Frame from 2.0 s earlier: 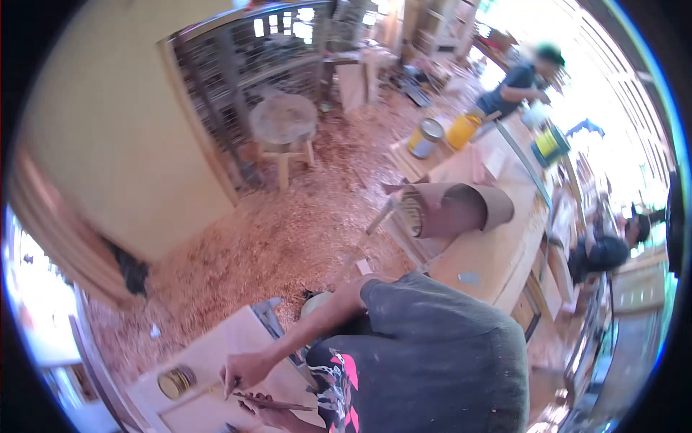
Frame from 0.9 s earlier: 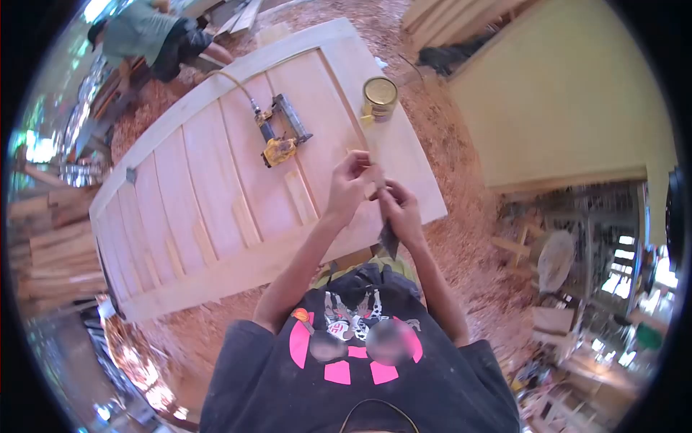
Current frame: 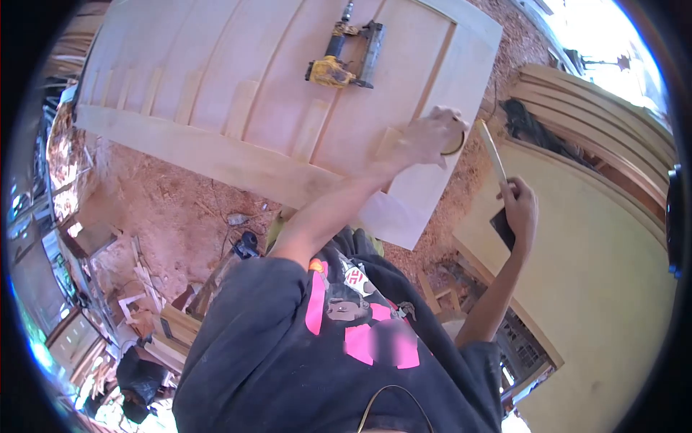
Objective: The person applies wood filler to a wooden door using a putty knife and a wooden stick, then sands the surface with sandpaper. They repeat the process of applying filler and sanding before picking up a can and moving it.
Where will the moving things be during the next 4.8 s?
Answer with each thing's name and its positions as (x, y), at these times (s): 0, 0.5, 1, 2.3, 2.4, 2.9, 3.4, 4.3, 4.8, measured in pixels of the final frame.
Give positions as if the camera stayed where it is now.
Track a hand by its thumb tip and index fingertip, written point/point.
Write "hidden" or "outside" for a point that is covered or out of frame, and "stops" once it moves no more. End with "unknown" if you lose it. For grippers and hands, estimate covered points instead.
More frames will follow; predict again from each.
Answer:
wooden filler stick: (496, 165) (462, 131) (455, 136) (502, 194) (503, 199) (492, 192) (282, 148) (186, 156) (161, 143)
flat metal putty scraper: (503, 227) (478, 169) (475, 167) (500, 249) (497, 245) (470, 239) (344, 222) (187, 142) (169, 152)
round metal can lid: (452, 139) (418, 113) (417, 114) (457, 132) (456, 133) stops
left hand: (444, 163)/(463, 127) (438, 129)/(427, 106) (437, 129)/(427, 107) (450, 162)/(455, 134) (463, 168)/(471, 135) (471, 157)/(486, 131) (286, 153)/(298, 154) (182, 171)/(188, 161) (156, 154)/(166, 153)
right hand: (504, 183)/(506, 184) (473, 133)/(475, 136) (466, 139)/(471, 141) (503, 205)/(496, 211) (502, 212)/(494, 217) (486, 208)/(475, 208) (353, 181)/(339, 190) (197, 156)/(177, 142) (172, 156)/(164, 141)

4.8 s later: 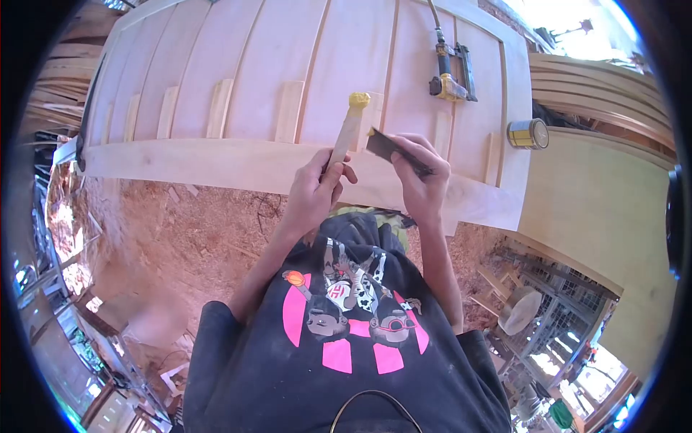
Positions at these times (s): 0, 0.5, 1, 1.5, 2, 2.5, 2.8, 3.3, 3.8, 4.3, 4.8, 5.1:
wooden filler stick: (341, 147) (328, 125) (273, 114) (275, 114) (265, 120) (269, 116) (266, 116) (266, 115) (266, 116) (266, 115) (278, 116) (278, 115)
flat metal putty scraper: (394, 152) (373, 119) (395, 137) (395, 134) (383, 135) (382, 129) (387, 102) (385, 99) (388, 103) (392, 118) (385, 150) (374, 146)
left hand: (338, 161)/(347, 161) (324, 140)/(330, 144) (275, 125)/(282, 124) (275, 125)/(281, 126) (266, 129)/(274, 130) (268, 124)/(277, 124) (266, 125)/(275, 125) (266, 125)/(274, 125) (265, 125)/(273, 125) (266, 123)/(275, 124) (278, 126)/(286, 124) (277, 126)/(285, 124)
right hand: (394, 157)/(389, 136) (373, 144)/(363, 117) (395, 145)/(386, 131) (395, 139)/(386, 129) (385, 137)/(378, 131) (386, 133)/(378, 130) (391, 107)/(382, 101) (389, 105)/(381, 100) (393, 109)/(384, 103) (396, 124)/(387, 119) (381, 163)/(370, 154) (381, 154)/(370, 148)

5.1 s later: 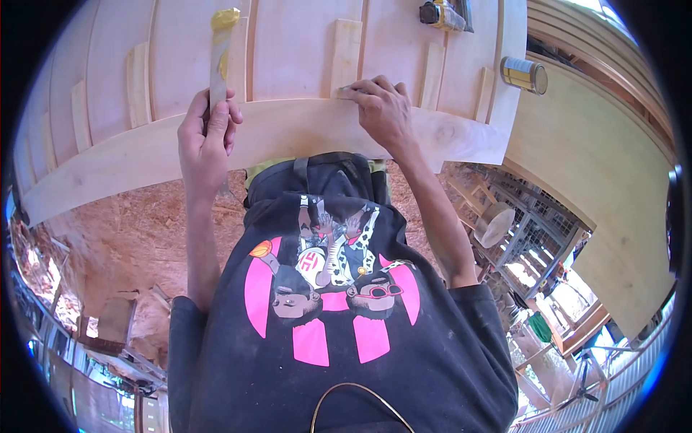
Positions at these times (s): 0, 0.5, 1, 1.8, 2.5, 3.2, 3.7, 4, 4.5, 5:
wooden filler stick: (220, 82) (220, 81) (220, 81) (218, 80) (224, 79) (207, 92) (234, 82) (269, 99) (240, 91) (147, 111)
flat metal putty scraper: (355, 91) (378, 91) (364, 99) (352, 101) (362, 86) (359, 68) (377, 65) (314, 48) (269, 61) (271, 49)
left hand: (222, 101)/(233, 91) (224, 98)/(236, 93) (224, 97)/(236, 91) (222, 96)/(234, 90) (227, 95)/(239, 87) (213, 104)/(224, 96) (239, 96)/(251, 95) (271, 94)/(285, 100) (243, 104)/(246, 100) (155, 124)/(163, 127)
right hand: (365, 101)/(350, 93) (374, 110)/(360, 102) (375, 104)/(360, 98) (362, 109)/(350, 101) (379, 90)/(364, 84) (355, 99)/(350, 100) (375, 73)/(353, 58) (311, 95)/(280, 65) (300, 85)/(268, 65) (282, 56)/(264, 48)

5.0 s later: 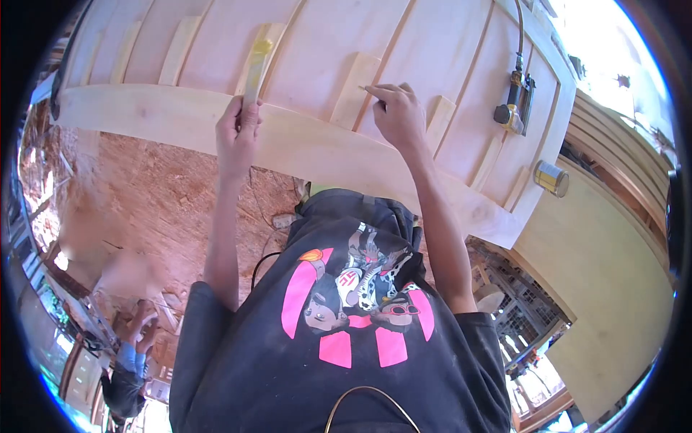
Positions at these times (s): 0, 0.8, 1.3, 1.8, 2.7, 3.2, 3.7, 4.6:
wooden filler stick: (252, 89) (216, 132) (214, 135) (212, 134) stops
flat metal putty scraper: (375, 93) (353, 87) (349, 108) (342, 114) (350, 119) (342, 130) (352, 122) (354, 120)
left hand: (256, 105)/(258, 111) (226, 126)/(223, 141) (222, 127)/(221, 140) (220, 128)/(220, 136) stops
right hand: (381, 103)/(370, 90) (361, 100)/(351, 92) (357, 114)/(344, 108) (353, 126)/(337, 119) (358, 130)/(344, 126) (349, 141)/(337, 132) (360, 125)/(347, 118) (364, 122)/(347, 119)

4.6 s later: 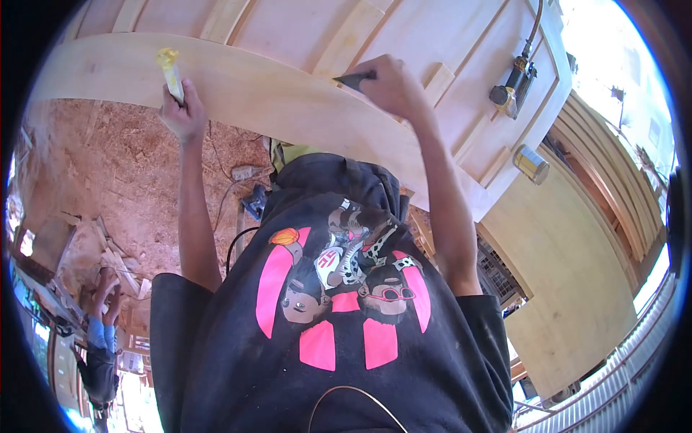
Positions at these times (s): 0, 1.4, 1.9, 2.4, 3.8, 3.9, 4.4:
wooden filler stick: (175, 87) (178, 87) (178, 89) (177, 88) (362, 44) (365, 55) (340, 81)
flat metal putty scraper: (356, 79) (384, 18) (380, 13) (384, 29) (432, 81) (450, 75) (424, 164)
left hand: (186, 76)/(185, 86) (188, 77)/(187, 88) (188, 79)/(187, 87) (186, 79)/(186, 89) (349, 67)/(347, 83) (351, 77)/(345, 84) (328, 97)/(333, 94)
right hand: (368, 84)/(347, 77) (390, 33)/(378, 17) (386, 28)/(374, 13) (390, 43)/(376, 27) (413, 113)/(423, 79) (429, 112)/(439, 76) (436, 167)/(432, 136)

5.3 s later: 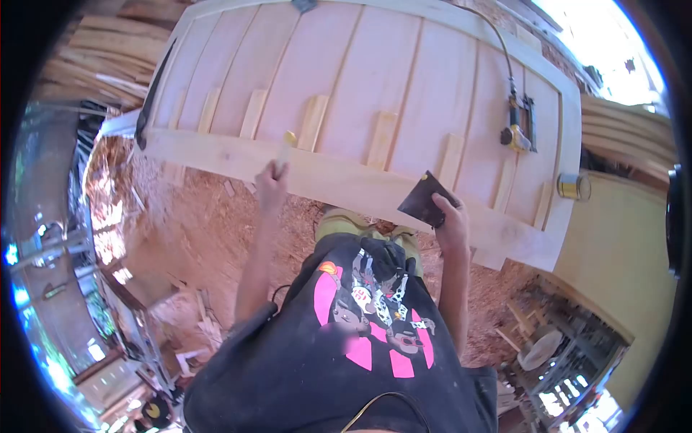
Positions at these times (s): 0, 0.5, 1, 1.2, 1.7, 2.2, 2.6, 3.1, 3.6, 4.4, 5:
wooden filler stick: (281, 160) (220, 153) stops
flat metal putty scraper: (426, 201) (310, 122) (310, 124) (313, 117) (300, 143) (300, 146) (309, 145) (306, 143) (311, 147) (298, 151) (306, 144)
left hand: (285, 163)/(282, 169) (220, 151)/(219, 150) stops
right hand: (433, 196)/(429, 184) (312, 129)/(309, 120) (314, 126)/(310, 121) (316, 125)/(312, 120) (301, 151)/(296, 144) (306, 149)/(300, 145) (307, 156)/(299, 148) (314, 149)/(304, 143) (317, 151)/(310, 148) (303, 152)/(299, 149) (308, 148)/(304, 143)

